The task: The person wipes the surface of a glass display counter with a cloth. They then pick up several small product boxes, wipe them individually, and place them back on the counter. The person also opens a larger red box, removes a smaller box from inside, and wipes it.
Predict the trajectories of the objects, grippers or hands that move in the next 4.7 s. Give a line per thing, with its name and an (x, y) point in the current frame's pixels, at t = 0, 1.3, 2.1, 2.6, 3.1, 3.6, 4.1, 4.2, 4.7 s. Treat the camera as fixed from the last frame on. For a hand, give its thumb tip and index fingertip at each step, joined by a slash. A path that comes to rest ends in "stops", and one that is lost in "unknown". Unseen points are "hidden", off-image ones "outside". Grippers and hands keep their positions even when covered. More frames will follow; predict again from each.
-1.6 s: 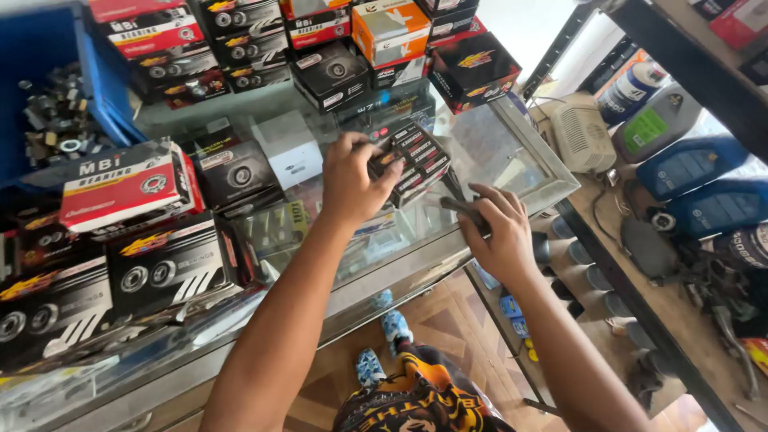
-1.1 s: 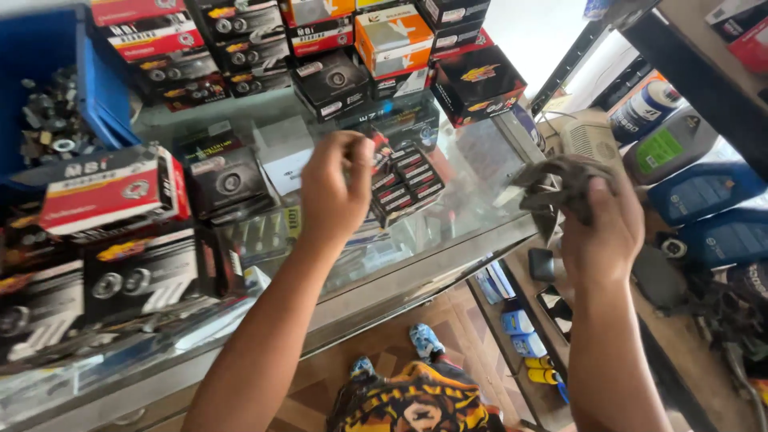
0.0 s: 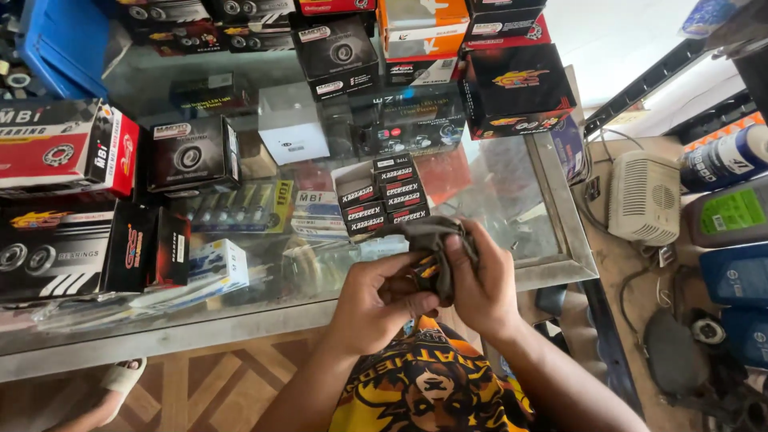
dark gray cloth: (438, 246) (440, 256) (464, 247) (454, 258) (456, 252) (404, 247) (483, 236) (485, 243) (460, 234)
small black bearing box: (422, 274) (412, 281) (347, 274) (354, 277) stops
small black bearing box: hidden hidden hidden (354, 205) (377, 194) (378, 237) (293, 240) (278, 254) (303, 271)
left hand: (432, 305)/(438, 264) (429, 288)/(419, 251) (336, 277)/(324, 263) (360, 207)/(353, 197) (359, 175)/(377, 143) (408, 256)/(411, 199) (320, 261)/(288, 213) (299, 276)/(253, 237) (344, 293)/(289, 266)
right hand: (452, 243)/(444, 227) (424, 267)/(435, 209) (468, 246)/(467, 223) (440, 259)/(461, 221) (458, 237)/(458, 219) (396, 249)/(404, 199) (484, 233)/(483, 218) (483, 234)/(485, 221) (454, 231)/(456, 214)

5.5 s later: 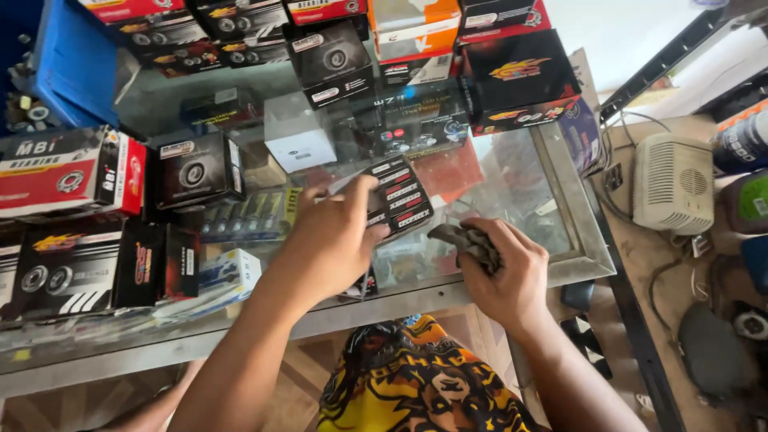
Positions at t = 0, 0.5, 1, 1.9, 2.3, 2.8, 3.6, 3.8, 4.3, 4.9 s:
dark gray cloth: (470, 245) (497, 244) (410, 189) (450, 208) (492, 245) (487, 244) (484, 245) (483, 246) (483, 247) (486, 251)
small black bearing box: (368, 284) (368, 284) (368, 284) (368, 284) (368, 284) (368, 284) (366, 281) (330, 273) (329, 275) hidden
small black bearing box: (354, 288) (354, 288) (354, 288) (354, 288) (354, 288) (354, 288) (359, 277) (323, 270) (321, 274) hidden
small black bearing box: (370, 210) (385, 187) (389, 200) (406, 212) (311, 272) (311, 279) (344, 278) (300, 272) stops
left hand: (378, 230)/(373, 186) (383, 172)/(386, 143) (407, 239)/(400, 172) (409, 238)/(403, 193) (296, 306)/(309, 246) (300, 311)/(315, 246) (364, 301)/(342, 258) (322, 294)/(296, 250) (345, 304)/(334, 215) (387, 258)/(370, 207)
right hand: (462, 252)/(460, 227) (489, 242)/(517, 198) (441, 219)/(403, 168) (444, 187)/(465, 228) (495, 234)/(499, 253) (479, 239)/(492, 245) (476, 240)/(486, 246) (475, 242)/(485, 246) (473, 245)/(483, 246) (471, 247)/(480, 250)

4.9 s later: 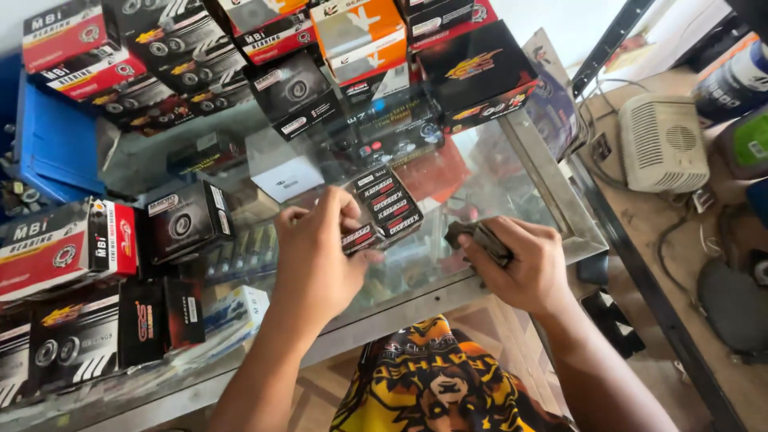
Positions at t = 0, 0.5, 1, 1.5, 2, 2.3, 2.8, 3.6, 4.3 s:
dark gray cloth: (479, 241) (496, 234) (509, 271) (468, 259) (495, 230) (474, 233) (413, 222) (379, 198) (352, 180)
open cardboard bearing carton: (382, 209) (382, 209) (382, 209) (382, 209) (382, 209) (382, 209) (382, 209) (363, 227) (350, 230)
small black bearing box: (359, 238) (452, 262) (471, 283) (439, 281) (329, 303) (257, 326) (278, 308) (270, 302) (270, 302)
left hand: (384, 264)/(357, 219) (455, 293)/(453, 230) (490, 309)/(467, 259) (467, 288)/(460, 244) (344, 329)/(312, 275) (268, 357)/(258, 297) (288, 344)/(281, 282) (329, 219)/(324, 198) (337, 216)/(338, 198)
right hand: (464, 240)/(473, 241) (516, 259)/(495, 202) (489, 258)/(481, 254) (453, 281)/(474, 270) (478, 230)/(481, 230) (454, 231)/(457, 226) (392, 223)/(369, 206) (349, 206)/(365, 174) (340, 205)/(352, 198)

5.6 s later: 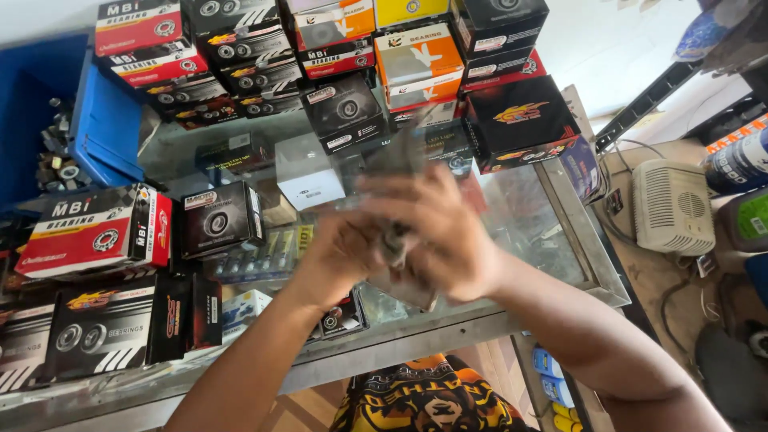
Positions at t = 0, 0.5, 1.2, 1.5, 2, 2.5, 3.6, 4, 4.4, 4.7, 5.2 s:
dark gray cloth: (396, 180) (430, 220) (448, 210) (434, 211) (468, 159) (435, 181) (407, 188) (399, 194) (430, 196) (475, 177) (466, 179)
small black bearing box: (386, 244) (406, 248) (299, 333) (299, 323) (314, 322) (314, 322) (314, 322) hidden hidden hidden hidden
small black bearing box: hidden hidden hidden hidden (402, 234) (406, 231) (382, 205) (369, 212) (397, 224) (285, 309) (303, 316)
left hand: (394, 252)/(402, 234) (410, 258)/(406, 260) (304, 372)/(282, 307) (302, 358)/(292, 299) (388, 254)/(407, 223) (398, 257)/(417, 215) (397, 210)/(384, 180) (393, 229)/(363, 142) (408, 242)/(392, 155) (302, 336)/(286, 248) (327, 345)/(318, 265)
right hand: (404, 250)/(359, 200) (400, 211)/(401, 207) (399, 216)/(426, 206) (412, 210)/(427, 203) (467, 144)/(467, 128) (449, 193)/(429, 164) (394, 214)/(408, 206) (400, 230)/(394, 218) (427, 193)/(424, 155) (440, 170)/(453, 167) (445, 180)/(450, 177)

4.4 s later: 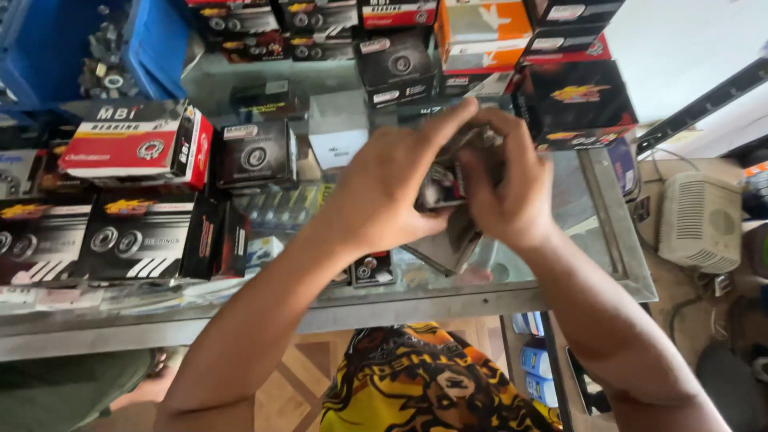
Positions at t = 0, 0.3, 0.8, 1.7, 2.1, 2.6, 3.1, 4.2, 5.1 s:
dark gray cloth: (478, 162) (522, 152) (510, 155) (500, 158) (491, 160) (513, 150) (499, 151) (538, 141) (505, 156)
small black bearing box: (442, 184) (318, 251) (330, 263) (337, 274) stops
small black bearing box: hidden (429, 206) (429, 206) (429, 206) (430, 209) (428, 163) (412, 149) (457, 196) (346, 213)
left hand: (446, 206)/(463, 103) (331, 279)/(335, 186) (352, 293)/(355, 214) (416, 223)/(441, 195) (423, 229)/(456, 182) (433, 195)/(441, 144) (412, 184)/(421, 125) (439, 222)/(473, 173) (326, 249)/(325, 193)
right hand: (475, 159)/(481, 118) (487, 141)/(501, 139) (490, 153)/(495, 151) (484, 158)/(492, 156) (477, 181)/(481, 148) (519, 130)/(508, 128) (482, 159)/(489, 137) (535, 131)/(529, 105) (500, 162)/(500, 144)

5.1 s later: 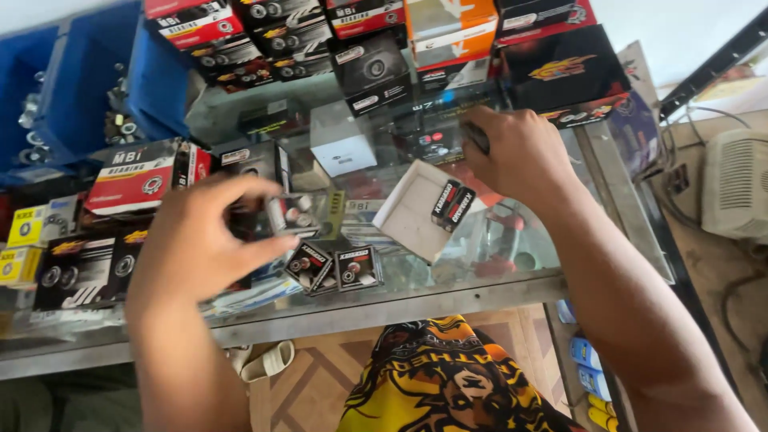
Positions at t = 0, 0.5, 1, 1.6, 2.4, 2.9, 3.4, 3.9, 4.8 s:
dark gray cloth: (476, 138) (468, 152) (560, 188) (561, 190) (616, 183) (507, 219) (500, 217) (543, 211) (530, 214)
small black bearing box: (294, 215) (305, 256) (305, 256) (305, 256) (305, 256) (305, 256) (305, 256) (305, 256) hidden
small black bearing box: (445, 202) (445, 202) (445, 202) (442, 202) (439, 203) (482, 264) (466, 256) (404, 223) hidden
left hand: (286, 249)/(280, 197) (308, 304)/(275, 250) (418, 224)/(461, 195) (439, 201)/(455, 188) (414, 219)/(441, 164) (475, 284)/(486, 197) (439, 279)/(476, 227) (383, 253)/(400, 217) (437, 244)/(421, 213)
right hand: (471, 145)/(471, 126) (454, 162)/(463, 143) (535, 245)/(503, 212) (528, 225)/(539, 180) (600, 185)/(605, 168) (497, 230)/(524, 214) (514, 214)/(505, 257) (539, 194)/(520, 233) (524, 204)/(527, 248)

